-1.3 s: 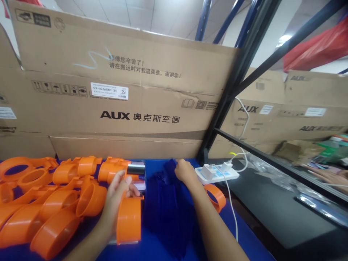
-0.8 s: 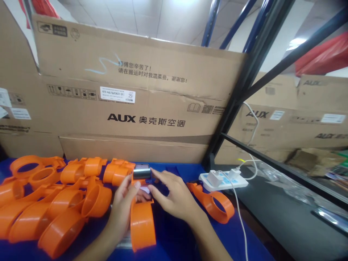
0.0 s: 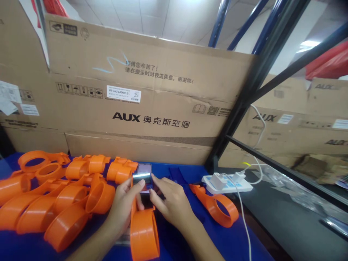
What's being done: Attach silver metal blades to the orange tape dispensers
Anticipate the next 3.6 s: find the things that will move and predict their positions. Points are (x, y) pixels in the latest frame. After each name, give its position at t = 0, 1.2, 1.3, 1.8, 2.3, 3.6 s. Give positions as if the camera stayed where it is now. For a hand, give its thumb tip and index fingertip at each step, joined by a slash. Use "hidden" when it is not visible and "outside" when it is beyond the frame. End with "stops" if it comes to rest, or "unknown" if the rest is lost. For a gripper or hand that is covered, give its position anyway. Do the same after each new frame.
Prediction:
orange tape dispenser: (143, 221) (141, 223) (140, 223) (132, 228) (115, 221) (129, 226)
left hand: (144, 179)/(144, 186) (147, 180)/(144, 182) (146, 180)/(144, 182) (144, 180)/(143, 188) (126, 166)/(132, 175) (137, 176)/(139, 191)
right hand: (153, 188)/(150, 175) (155, 190)/(149, 178) (153, 190)/(149, 179) (162, 184)/(156, 182) (161, 186)/(162, 191) (147, 225)/(150, 222)

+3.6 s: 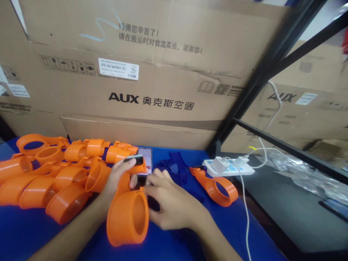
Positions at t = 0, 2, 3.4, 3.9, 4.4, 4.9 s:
orange tape dispenser: (127, 204) (124, 195) hidden (115, 208) (87, 247) (120, 235)
silver metal blade: hidden hidden (165, 152) (157, 160) (147, 170) (136, 181)
left hand: (135, 158)/(137, 173) (134, 158)/(133, 163) unknown
right hand: (146, 204)/(149, 201) (151, 174)/(148, 175) (169, 155)/(169, 158) (151, 177)/(150, 180) unknown

